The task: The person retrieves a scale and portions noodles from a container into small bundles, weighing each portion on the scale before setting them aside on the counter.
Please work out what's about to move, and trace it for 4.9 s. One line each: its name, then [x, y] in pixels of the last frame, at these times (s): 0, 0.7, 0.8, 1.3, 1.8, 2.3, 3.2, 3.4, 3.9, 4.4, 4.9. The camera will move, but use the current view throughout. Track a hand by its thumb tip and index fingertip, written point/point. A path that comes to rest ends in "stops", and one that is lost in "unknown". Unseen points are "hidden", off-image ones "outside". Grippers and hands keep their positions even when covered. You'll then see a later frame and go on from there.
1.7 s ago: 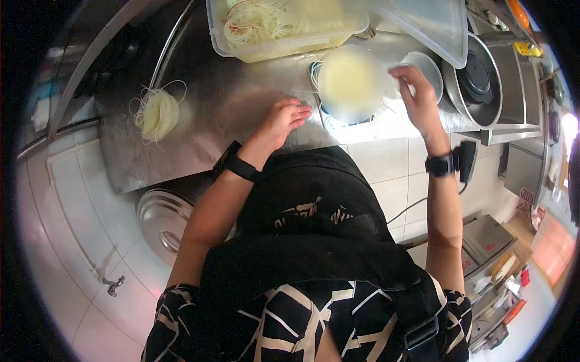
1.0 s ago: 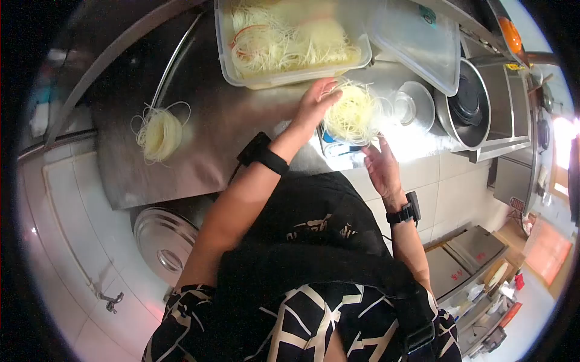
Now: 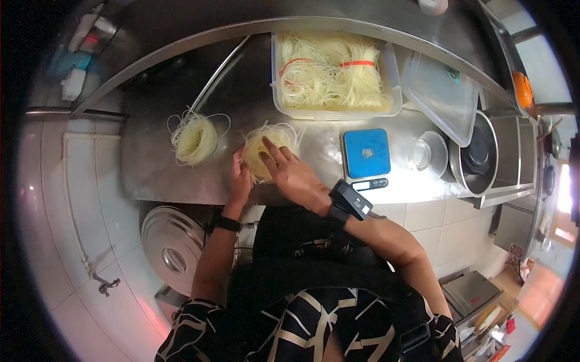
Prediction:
clear plastic bowl of noodles: [270, 152] [255, 141] [257, 141] [245, 139] stops
clear plastic bowl: [427, 154] [433, 158] [427, 155] [369, 150] stops
red band: [293, 62] [293, 62] [293, 62] [293, 62] [293, 62] [293, 62] [293, 62] [293, 62] [293, 62] [293, 56] [293, 46]
left hand: [247, 162]/[246, 146] [243, 153]/[232, 127] [256, 152]/[251, 127] [337, 178]/[340, 158] [339, 184]/[346, 160] [336, 181]/[341, 171] [227, 87]/[238, 78] [245, 75]/[253, 66] [282, 99]/[284, 75] [302, 104]/[303, 85] [334, 82]/[303, 64]
right hand: [281, 173]/[270, 157] [424, 181]/[424, 176] [417, 186]/[416, 180] [398, 195]/[404, 181] [388, 200]/[392, 183] [411, 184]/[410, 172] [307, 40]/[308, 39] [315, 82]/[317, 79] [308, 97]/[314, 87] [303, 57]/[305, 45] [313, 60]/[318, 64]

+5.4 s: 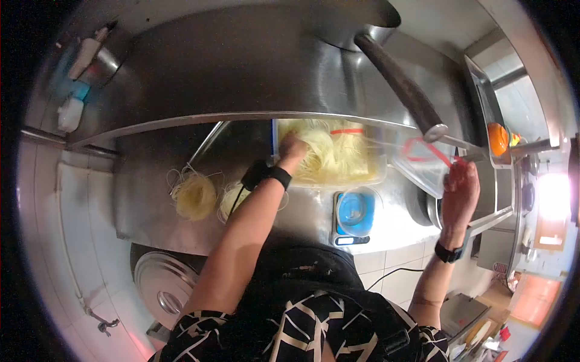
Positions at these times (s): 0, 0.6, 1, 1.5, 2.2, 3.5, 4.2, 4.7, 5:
red band: [426, 150] [414, 184] [409, 197] stops
large handful of noodles: hidden hidden hidden [311, 141] [309, 147] [371, 177] [358, 154] [424, 169] [413, 172]
left hand: [303, 142]/[299, 136] [308, 132]/[298, 125] [267, 138]/[272, 134] [259, 165]/[264, 160] [265, 152]/[268, 143] [330, 188]/[355, 149] [321, 159]/[327, 144] [304, 150]/[312, 131] [317, 178]/[336, 140]
right hand: [471, 168]/[461, 170] [396, 202]/[397, 195] [288, 164]/[300, 155] [317, 129]/[318, 124] [306, 145]/[314, 139] [434, 157]/[411, 152] [374, 158]/[376, 142] [469, 180]/[467, 155] [447, 169]/[444, 147]

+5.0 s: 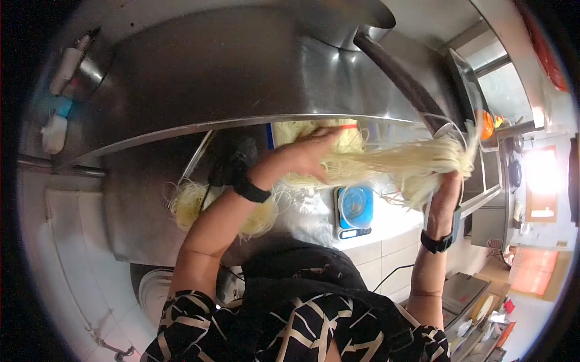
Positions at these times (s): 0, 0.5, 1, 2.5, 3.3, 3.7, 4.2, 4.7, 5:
large handful of noodles: [417, 163] [377, 162] [474, 188] [392, 193] [355, 195] [357, 211] [356, 205] [357, 197] [356, 202]
left hand: [323, 176]/[338, 138] [368, 176]/[366, 170] [297, 151]/[298, 146] [360, 218]/[366, 207] [357, 213]/[360, 206] [359, 214]/[359, 207] [357, 210]/[355, 206] [356, 207]/[364, 198] [343, 211]/[345, 195]
right hand: [449, 159]/[444, 139] [377, 164]/[377, 153] [514, 173]/[502, 165] [401, 191]/[403, 187] [356, 215]/[349, 204] [354, 194]/[352, 177] [424, 207]/[421, 195] [350, 214]/[352, 215] [361, 214]/[359, 212]

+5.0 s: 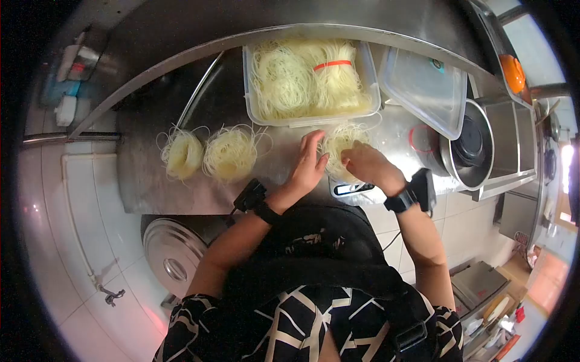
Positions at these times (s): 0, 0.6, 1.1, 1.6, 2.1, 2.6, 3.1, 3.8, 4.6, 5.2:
large handful of noodles: [346, 148] [348, 153] [348, 153] [352, 156] [354, 163] [354, 163] [354, 163] [356, 158] [352, 158] [351, 161]
left hand: [325, 157]/[326, 136] [329, 162]/[321, 140] [322, 160]/[318, 149] [354, 169]/[353, 154] [350, 153]/[356, 152] [314, 159]/[315, 138] [329, 183]/[323, 159] [353, 171]/[358, 157] [316, 159]/[323, 150] [254, 154]/[258, 145]
right hand: [350, 163]/[349, 160] [365, 119]/[373, 122] [361, 148]/[362, 144] [389, 170]/[387, 159] [393, 176]/[388, 167] [396, 167]/[391, 158] [361, 198]/[355, 182] [378, 132]/[382, 128] [350, 169]/[350, 161] [273, 102]/[280, 99]

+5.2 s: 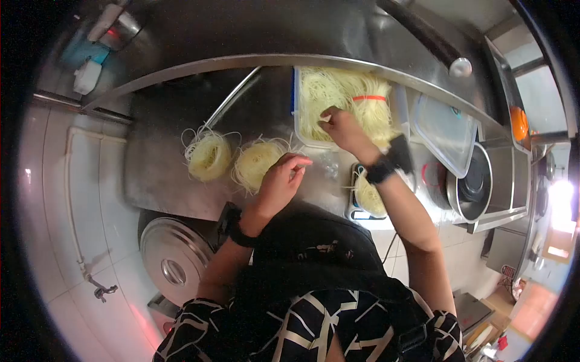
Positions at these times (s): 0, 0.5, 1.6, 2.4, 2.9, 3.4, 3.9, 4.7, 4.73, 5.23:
small bunch of noodle strands: [324, 119] [335, 102] [432, 138] [492, 174] [424, 198] [384, 178] hidden hidden hidden hidden
left hand: [302, 171]/[308, 163] [289, 132]/[289, 117] [440, 130]/[434, 124] [379, 217]/[381, 207] [358, 222]/[359, 206] [359, 206]/[356, 178] [372, 198]/[381, 167] [355, 177]/[367, 167] [354, 177]/[366, 166] [338, 189]/[348, 167]
right hand: [324, 124]/[329, 122] [342, 100]/[338, 101] [411, 151]/[410, 126] [518, 173]/[506, 158] [425, 203]/[419, 209] [378, 200]/[380, 191] [397, 191]/[398, 174] [420, 173]/[420, 170] [417, 179]/[417, 176] [407, 211]/[403, 206]

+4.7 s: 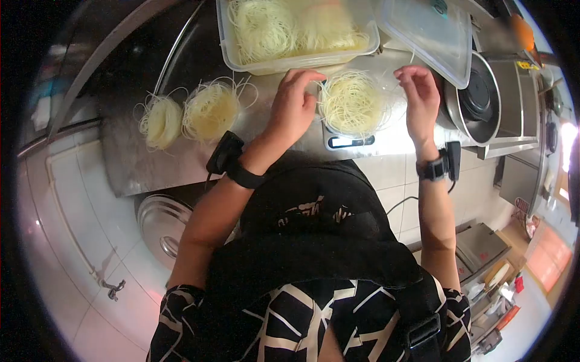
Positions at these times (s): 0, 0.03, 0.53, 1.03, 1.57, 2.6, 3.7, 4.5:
few noodle strands: hidden hidden hidden hidden [265, 42] outside [436, 74] [356, 89]
left hand: [308, 95]/[321, 79] [308, 96]/[319, 78] [300, 116]/[306, 88] [300, 127]/[300, 112] [199, 90]/[196, 75] [280, 29]/[293, 24] [305, 129]/[313, 127] [353, 80]/[345, 63]
right hand: [399, 78]/[398, 73] [395, 85]/[395, 81] [388, 129]/[381, 123] [425, 115]/[421, 112] [263, 42]/[268, 36] outside [455, 87]/[438, 96] [354, 115]/[345, 98]

